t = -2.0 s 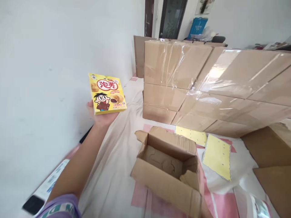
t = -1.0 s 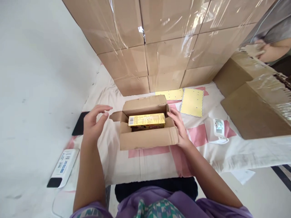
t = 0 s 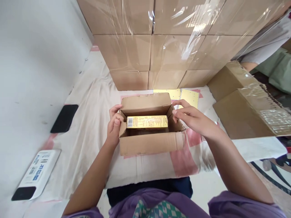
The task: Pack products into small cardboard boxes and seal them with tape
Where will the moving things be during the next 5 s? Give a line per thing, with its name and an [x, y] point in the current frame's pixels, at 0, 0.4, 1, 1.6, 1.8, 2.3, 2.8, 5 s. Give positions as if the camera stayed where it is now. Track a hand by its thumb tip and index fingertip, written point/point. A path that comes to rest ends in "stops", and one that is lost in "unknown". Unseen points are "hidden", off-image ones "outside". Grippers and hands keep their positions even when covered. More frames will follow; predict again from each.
small cardboard box with torn flaps: [150, 126] [150, 127] [153, 118] [151, 119] [148, 117] [148, 117] [148, 117] [167, 127]
strip of clear tape: hidden hidden hidden hidden hidden hidden [215, 146] [160, 118]
left hand: [119, 119]/[123, 124] [99, 126]/[118, 117] [131, 132]/[119, 107] [132, 127]/[137, 116] [194, 152]/[219, 138] [209, 144]/[213, 119] [210, 141]/[213, 119] [153, 114]/[153, 113]
right hand: [171, 112]/[174, 125] [173, 115]/[172, 105] [181, 120]/[184, 106] [196, 123]/[193, 111] [230, 133]/[224, 133] [214, 132]/[220, 137] [214, 151]/[223, 162] [178, 127]/[176, 107]

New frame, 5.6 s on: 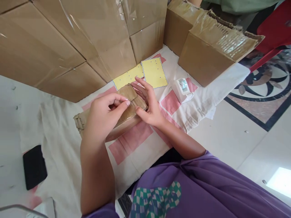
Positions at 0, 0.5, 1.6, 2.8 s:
small cardboard box with torn flaps: [119, 114] [122, 113] [123, 115] [120, 123]
left hand: [128, 103]/[128, 104] [134, 100]/[134, 103] [130, 97]/[128, 95] [127, 101]/[127, 105]
right hand: [129, 106]/[136, 77] [136, 103]/[138, 81] [135, 104]/[132, 87] [136, 119]/[128, 85]

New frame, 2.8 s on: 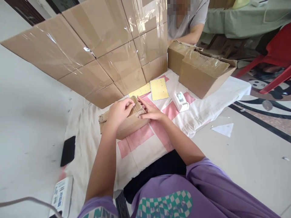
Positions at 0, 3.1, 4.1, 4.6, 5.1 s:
printed snack packet: hidden [45, 98] [81, 98] [96, 106] [119, 117]
right hand: [138, 119]/[136, 96] [114, 104]/[99, 100] [128, 120]/[113, 106] [131, 108]/[129, 94] [138, 108]/[139, 100]

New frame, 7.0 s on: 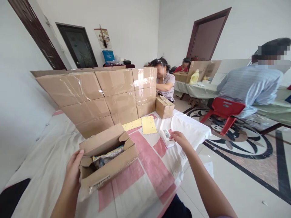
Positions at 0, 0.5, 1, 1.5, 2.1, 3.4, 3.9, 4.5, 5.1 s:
small brown cardboard box: [108, 159] [106, 161] [106, 161] [106, 161] [106, 161] [106, 161] [106, 161] [106, 161] [102, 176]
strip of clear tape: hidden hidden hidden hidden [173, 137] [151, 160] [151, 157] [152, 197] [87, 198]
left hand: [83, 146]/[85, 146] [169, 172]/[173, 168] [175, 149]/[166, 129] [173, 148]/[166, 129] [173, 147]/[165, 129] [153, 167]/[150, 155] [147, 158]/[148, 164] [137, 209]/outside [81, 192]/[77, 201]
right hand: [172, 135]/[171, 135] [172, 136]/[174, 136] [174, 137]/[179, 140] [170, 137]/[172, 139] [174, 142]/[182, 141] [150, 157]/[156, 163] [152, 160]/[161, 160] [162, 191]/[170, 195] [108, 166]/[100, 160]

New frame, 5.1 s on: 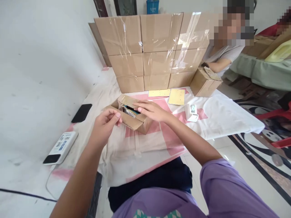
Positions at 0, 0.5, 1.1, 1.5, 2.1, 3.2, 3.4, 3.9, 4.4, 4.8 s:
small brown cardboard box: [132, 115] [136, 116] [136, 115] [135, 115] [134, 114] [134, 114] [133, 113] [137, 112] stops
strip of clear tape: [123, 117] [138, 108] [137, 106] [133, 104] [132, 107] [136, 107] [137, 107] [137, 105] [131, 103] [133, 110]
left hand: [120, 112]/[118, 116] [136, 104]/[134, 106] [138, 108]/[134, 108] [130, 106]/[129, 104] [127, 110]/[131, 108] [134, 114]/[137, 110] [132, 117]/[136, 111] [131, 119]/[135, 112] [136, 117]/[135, 108] [138, 118]/[140, 110]
right hand: [138, 106]/[132, 103] [145, 112]/[138, 103] [140, 103]/[142, 105] [141, 103]/[144, 106] [138, 103]/[139, 105] [142, 105]/[144, 106] [144, 103]/[145, 104] [142, 97]/[144, 100] [136, 93]/[138, 95] [138, 104]/[139, 105]

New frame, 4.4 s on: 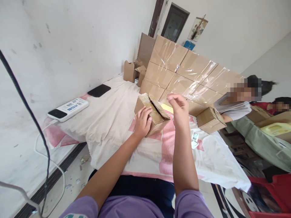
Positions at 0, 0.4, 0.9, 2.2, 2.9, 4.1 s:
small brown cardboard box: [152, 114] [151, 114] [151, 114] [154, 116] [223, 141] hidden
strip of clear tape: [165, 103] [156, 110] [156, 112] [159, 112] hidden hidden
left hand: [151, 117]/[153, 110] [153, 120]/[156, 114] [152, 119]/[155, 116] [152, 120]/[152, 110] [148, 118]/[148, 111] [160, 70]/[169, 75]
right hand: [169, 98]/[168, 100] [159, 108]/[158, 109] [160, 110]/[161, 114] [151, 130]/[172, 119] [216, 152]/[246, 156] unknown

